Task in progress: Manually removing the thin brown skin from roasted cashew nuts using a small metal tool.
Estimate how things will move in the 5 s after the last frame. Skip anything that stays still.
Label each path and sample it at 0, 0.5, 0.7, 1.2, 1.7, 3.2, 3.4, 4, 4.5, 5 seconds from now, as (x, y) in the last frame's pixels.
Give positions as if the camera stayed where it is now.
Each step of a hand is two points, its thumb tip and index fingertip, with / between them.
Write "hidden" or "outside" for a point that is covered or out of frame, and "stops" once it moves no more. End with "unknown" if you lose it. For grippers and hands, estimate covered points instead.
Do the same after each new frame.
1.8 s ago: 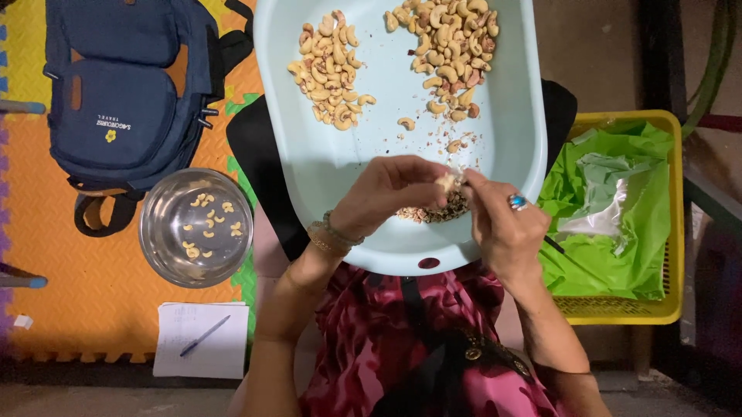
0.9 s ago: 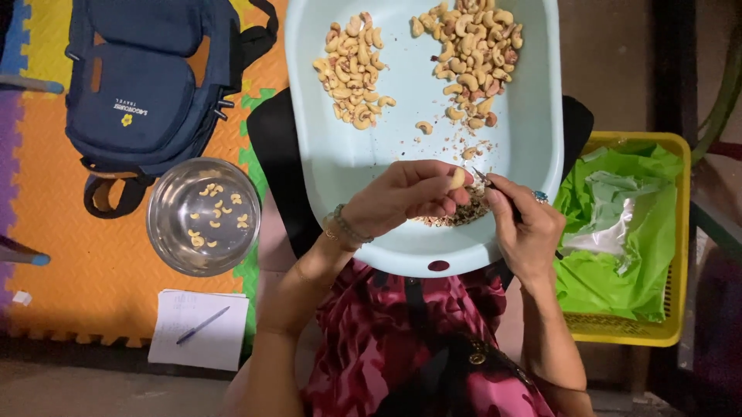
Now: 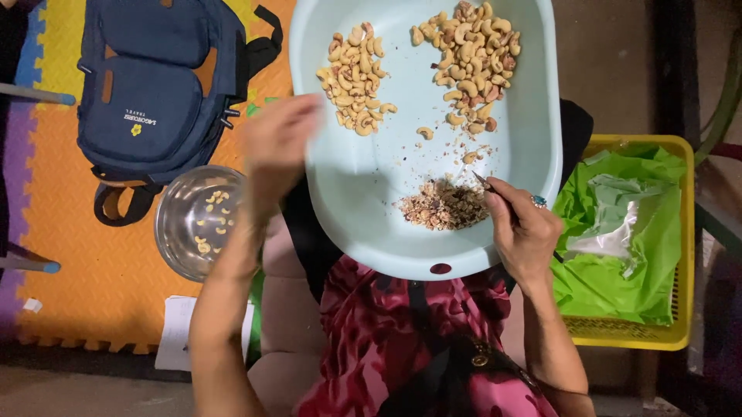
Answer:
small metal peeling knife with dark handle: (486, 185) (488, 188) (488, 186) (494, 186) (487, 189) (520, 171) (515, 180) (495, 181) (494, 182) (494, 172)
roasted cashew nut: hidden hidden (470, 97) (480, 171) (479, 177) (495, 175) (493, 171) (486, 164) (482, 163) (468, 171)
left hand: (318, 115)/(321, 100) (453, 95)/(468, 84) (462, 104)/(473, 85) (470, 181)/(478, 160) (471, 201)/(482, 171) (485, 189)/(495, 166) (486, 187)/(494, 163) (479, 173)/(490, 151) (479, 174)/(480, 142) (464, 183)/(475, 167)
right hand: (493, 194)/(489, 182) (493, 195)/(490, 181) (492, 193)/(490, 181) (494, 190)/(489, 175) (496, 197)/(483, 186) (505, 183)/(502, 170) (499, 184)/(503, 165) (499, 188)/(497, 168) (498, 188)/(496, 170) (498, 181)/(496, 166)

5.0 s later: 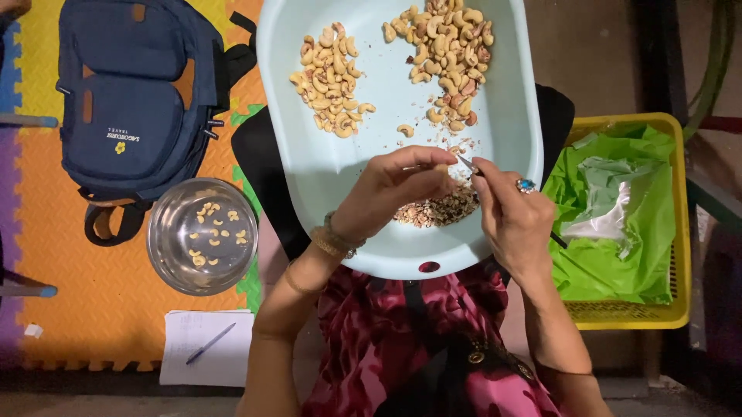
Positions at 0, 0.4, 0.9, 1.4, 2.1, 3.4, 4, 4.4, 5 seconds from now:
roasted cashew nut: (443, 169) (461, 152) (459, 147) (376, 145) (433, 157) (451, 165) (441, 170) (448, 174) (448, 173)
left hand: (439, 181)/(450, 164) (454, 149)/(464, 141) (444, 141)/(457, 135) (369, 151)/(370, 135) (419, 166)/(427, 149) (453, 181)/(441, 152) (440, 185)/(430, 161) (440, 176)/(450, 160) (446, 186)/(447, 167)

